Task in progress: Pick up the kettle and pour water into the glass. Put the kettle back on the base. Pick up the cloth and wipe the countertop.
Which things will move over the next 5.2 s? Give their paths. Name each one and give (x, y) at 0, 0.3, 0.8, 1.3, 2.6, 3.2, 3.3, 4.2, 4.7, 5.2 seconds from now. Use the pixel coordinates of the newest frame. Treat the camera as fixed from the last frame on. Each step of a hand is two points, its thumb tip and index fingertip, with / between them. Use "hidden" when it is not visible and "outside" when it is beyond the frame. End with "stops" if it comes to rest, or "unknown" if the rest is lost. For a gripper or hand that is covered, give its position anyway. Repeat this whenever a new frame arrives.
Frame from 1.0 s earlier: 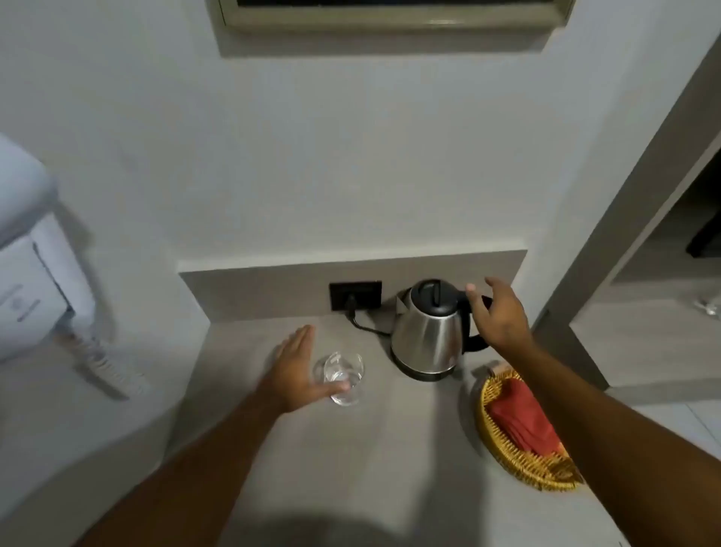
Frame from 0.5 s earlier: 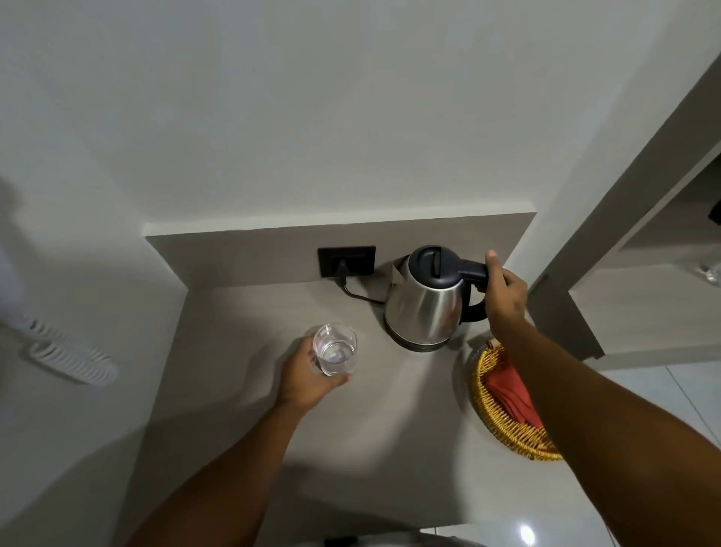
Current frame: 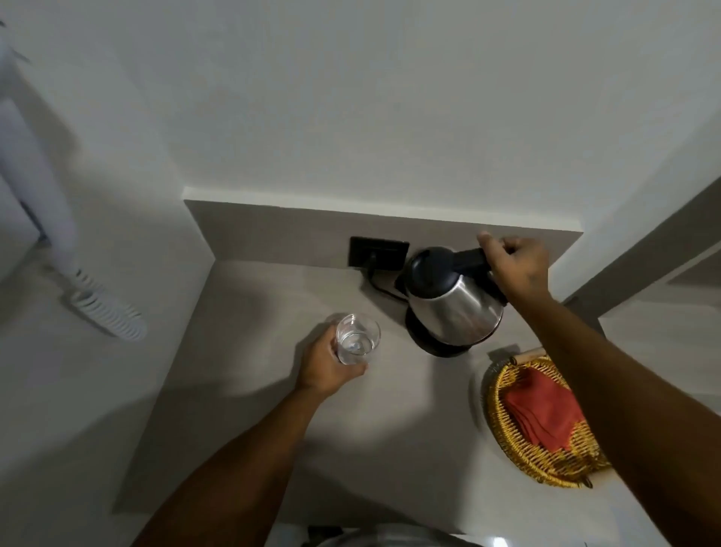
stainless steel electric kettle: (451, 298) (432, 301) (419, 290) (417, 266) (412, 287) (444, 292) (447, 290) (460, 303) stops
red cloth: (542, 408) (542, 408) (542, 408) (542, 408) (542, 408) (542, 408) (542, 408) (542, 408) (551, 398) (529, 368)
left hand: (366, 370)/(351, 327) (365, 369)/(352, 328) (362, 370)/(348, 335) (365, 368)/(347, 335) (365, 369)/(350, 336) (369, 369)/(349, 325) (368, 371)/(350, 325) (367, 372)/(352, 325) (361, 370)/(329, 326) (350, 373)/(320, 331)
right hand: (482, 232)/(484, 261) (412, 239)/(435, 260) (365, 261)/(401, 265) (347, 253)/(377, 244) (373, 250)/(409, 258) (510, 267)/(499, 277) (515, 268)/(503, 278) (541, 281)/(519, 294) (508, 392)/(547, 379) (514, 379)/(546, 357)

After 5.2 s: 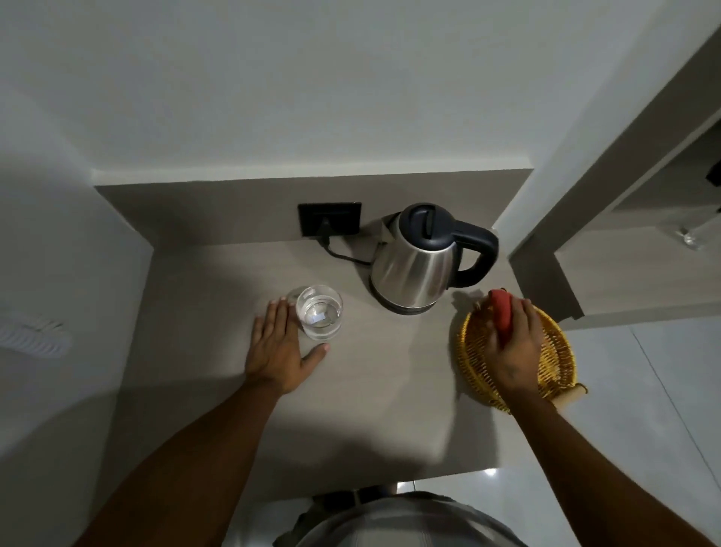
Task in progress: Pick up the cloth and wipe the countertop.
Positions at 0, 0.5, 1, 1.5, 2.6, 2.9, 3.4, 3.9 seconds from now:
clear drinking glass: (319, 311) (319, 311) (328, 305) (291, 276) (312, 302) (315, 305) stops
red cloth: (500, 314) (397, 340) (375, 343) (348, 303) (385, 336) (384, 335) (447, 322) (511, 337)
left hand: (325, 344)/(289, 306) (335, 342)/(297, 300) (349, 327)/(326, 289) (318, 298)/(289, 260) (336, 326)/(308, 285) (338, 328)/(309, 288) (337, 339)/(309, 295) (332, 344)/(312, 303)
right hand: (488, 326)/(517, 300) (383, 367)/(383, 334) (356, 382)/(355, 347) (337, 332)/(335, 303) (372, 363)/(373, 336) (373, 368)/(372, 337) (434, 358)/(433, 321) (477, 342)/(497, 322)

